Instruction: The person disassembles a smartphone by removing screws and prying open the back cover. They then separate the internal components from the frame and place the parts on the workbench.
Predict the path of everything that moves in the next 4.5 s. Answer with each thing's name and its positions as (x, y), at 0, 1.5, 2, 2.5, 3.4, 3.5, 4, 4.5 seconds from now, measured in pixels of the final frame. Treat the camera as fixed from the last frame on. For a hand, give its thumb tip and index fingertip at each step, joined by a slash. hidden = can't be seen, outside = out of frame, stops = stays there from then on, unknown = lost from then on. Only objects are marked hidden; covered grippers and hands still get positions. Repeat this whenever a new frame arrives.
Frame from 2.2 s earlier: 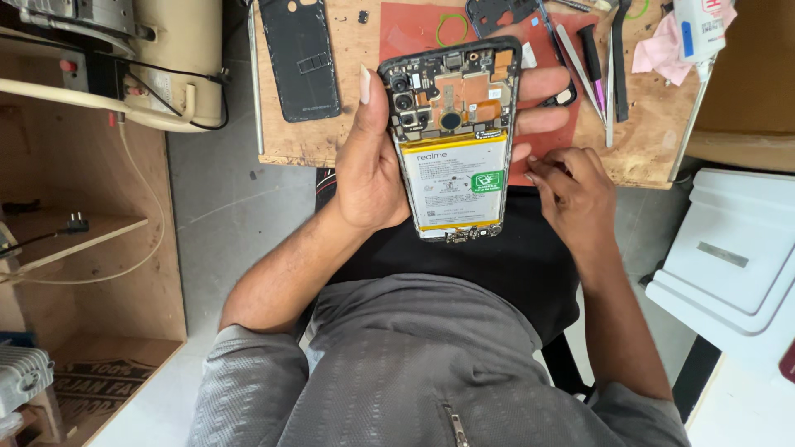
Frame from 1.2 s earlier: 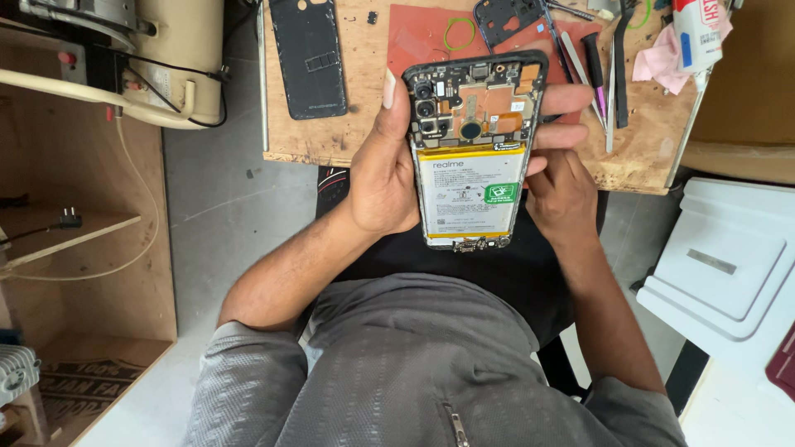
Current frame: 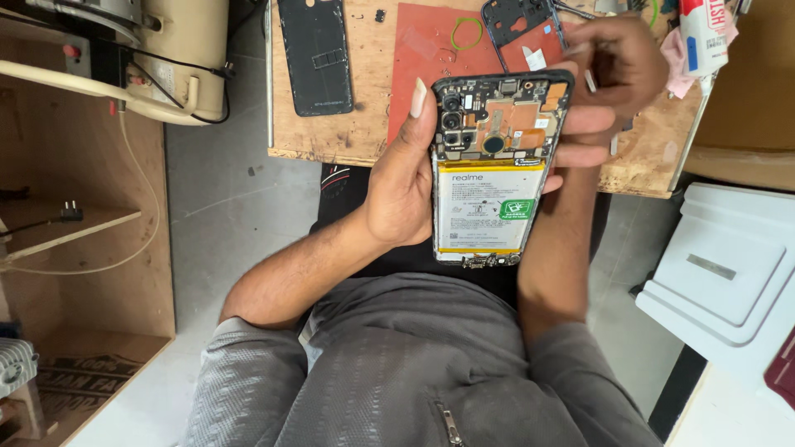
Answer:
opened smartphone with exposed battery: (492, 168) (492, 171) (470, 159) (459, 154) (449, 148) (448, 146) (443, 140) (437, 136)
left hand: (420, 91)/(544, 87) (460, 150)/(518, 128) (395, 85)/(512, 75) (378, 74)/(495, 73) (360, 70)/(481, 50) (358, 68)/(477, 51) (350, 63)/(470, 48) (342, 61)/(460, 48)
right hand: (568, 43)/(574, 43) (520, 159)/(532, 156) (598, 172)/(601, 175) (619, 180)/(623, 178) (621, 160)/(617, 163) (629, 158)/(621, 166) (632, 160)/(626, 158) (603, 163)/(603, 159)

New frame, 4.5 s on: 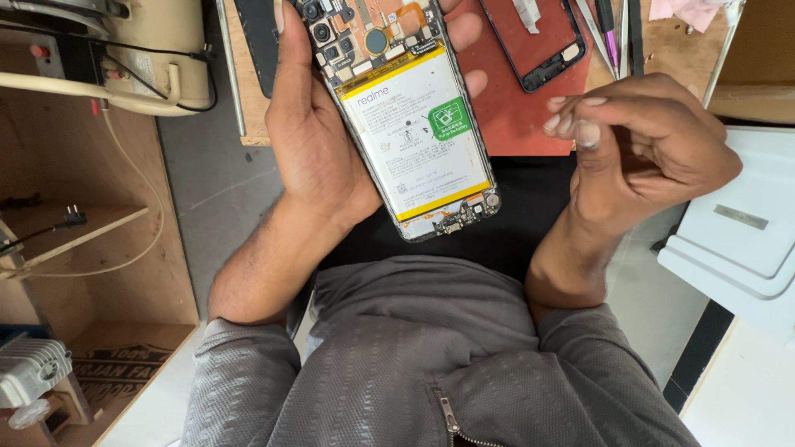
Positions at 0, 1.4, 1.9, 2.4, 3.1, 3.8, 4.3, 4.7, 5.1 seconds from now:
opened smartphone with exposed battery: (399, 96) (350, 120) (362, 124) stops
dark hollow phone midframe: (529, 21) (515, 27) (536, 22) (616, 1) (622, 2) (619, 7) (621, 5) stops
left hand: (276, 18)/outside (271, 89)/(338, 49) (290, 91)/(362, 62) (288, 88)/(355, 58) stops
right hand: (589, 107)/(590, 103) (513, 105)/(563, 40) (525, 100)/(588, 31) (550, 106)/(672, 75) (553, 112)/(665, 85) (558, 112)/(658, 96) (559, 110)/(662, 92) (563, 109)/(667, 94) (565, 112)/(674, 103)

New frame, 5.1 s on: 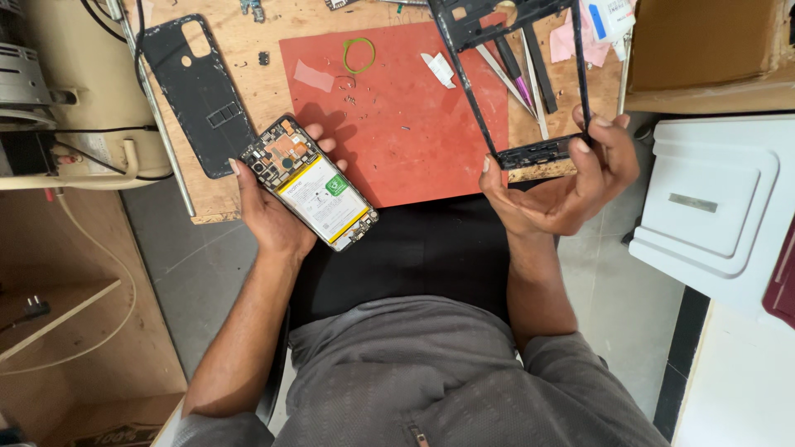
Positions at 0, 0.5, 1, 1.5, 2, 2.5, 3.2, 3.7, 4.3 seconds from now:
opened smartphone with exposed battery: (309, 181) (310, 182) (308, 181) (308, 182) (309, 181) (312, 185) (306, 180) (311, 177) (327, 174)
dark hollow phone midframe: (517, 68) (522, 69) (527, 68) (523, 69) (511, 68) (502, 69) (487, 94) stops
left hand: (230, 163)/(289, 121) (230, 163)/(290, 122) (227, 162)/(287, 121) (228, 163)/(287, 121) (230, 163)/(288, 121) (233, 168)/(291, 124) (229, 162)/(293, 122) (239, 168)/(299, 128) (363, 210)/(359, 162)
right hand: (491, 155)/(577, 143) (494, 158)/(589, 145) (493, 155)/(627, 158) (492, 157)/(620, 166) (488, 153)/(634, 159) (477, 129)/(603, 92) (404, 208)/(401, 168) (375, 224)/(375, 168) (388, 230)/(402, 158)

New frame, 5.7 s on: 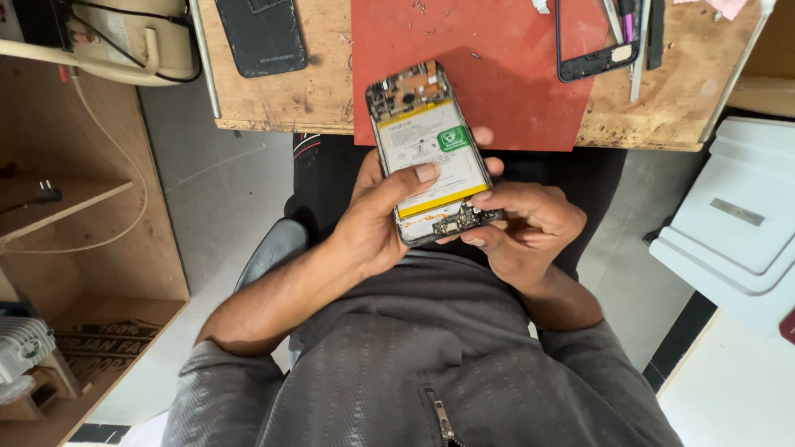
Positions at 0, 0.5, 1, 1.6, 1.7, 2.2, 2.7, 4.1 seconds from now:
opened smartphone with exposed battery: (429, 153) (443, 170) (447, 167) (446, 170) (447, 170) (475, 102) (593, 36) (468, 105)
left hand: (429, 169)/(461, 135) (443, 172)/(481, 140) (441, 174)/(480, 152) (436, 178)/(478, 162) (438, 173)/(482, 155) (484, 167)/(490, 121) (487, 168)/(498, 58) (399, 156)/(380, 34)
right hand: (469, 228)/(481, 194) (487, 239)/(490, 205) (466, 233)/(523, 145) (463, 234)/(516, 151) (463, 236)/(516, 148) (524, 151)/(539, 72) (589, 102)/(620, 40) (516, 101)/(491, 62)

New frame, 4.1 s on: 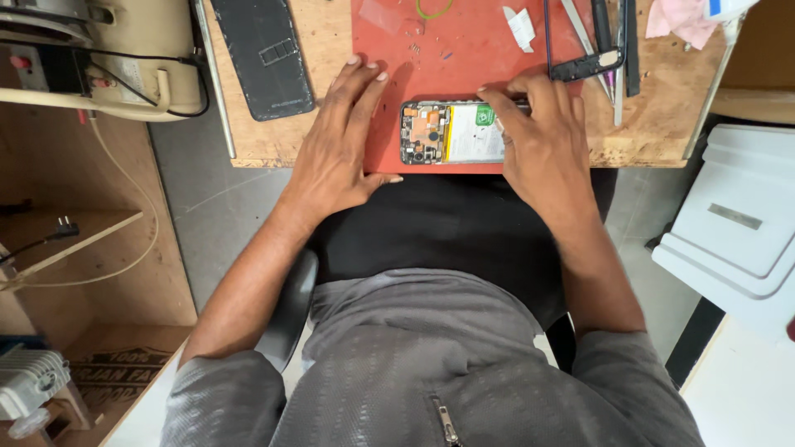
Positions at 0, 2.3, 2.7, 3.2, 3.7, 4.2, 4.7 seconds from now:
left hand: (402, 180)/(384, 73) (347, 138)/(343, 135) (363, 145)/(355, 132) (362, 148)/(359, 132) (372, 116)/(368, 110) (412, 59)/(413, 57) (274, 77)/(267, 79)
right hand: (510, 128)/(485, 94) outside outside (512, 7)/outside (467, 19)/(472, 17) (447, 34)/(453, 35) (314, 74)/(318, 59)

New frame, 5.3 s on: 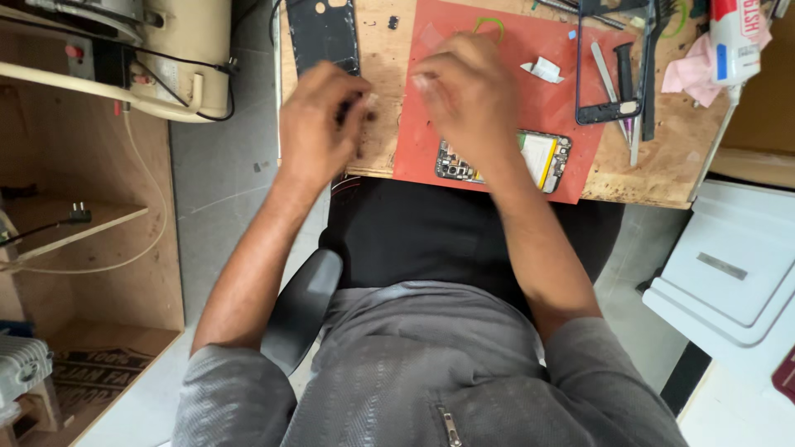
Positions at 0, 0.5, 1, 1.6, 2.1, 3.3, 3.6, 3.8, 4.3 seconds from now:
left hand: (369, 96)/(365, 90) (458, 87)/(458, 82) (455, 76)/(458, 68) (357, 74)/(355, 67) (324, 83)/(322, 80) (427, 81)/(422, 66) (463, 93)/(460, 62) (463, 81)/(463, 69) (421, 59)/(415, 54)
right hand: (420, 81)/(423, 72) (481, 87)/(484, 86) (471, 78)/(477, 66) (457, 69)/(466, 63) (346, 80)/(349, 77) (473, 62)/(476, 58) (481, 78)/(487, 75) (489, 70)/(497, 67) (467, 91)/(473, 90)

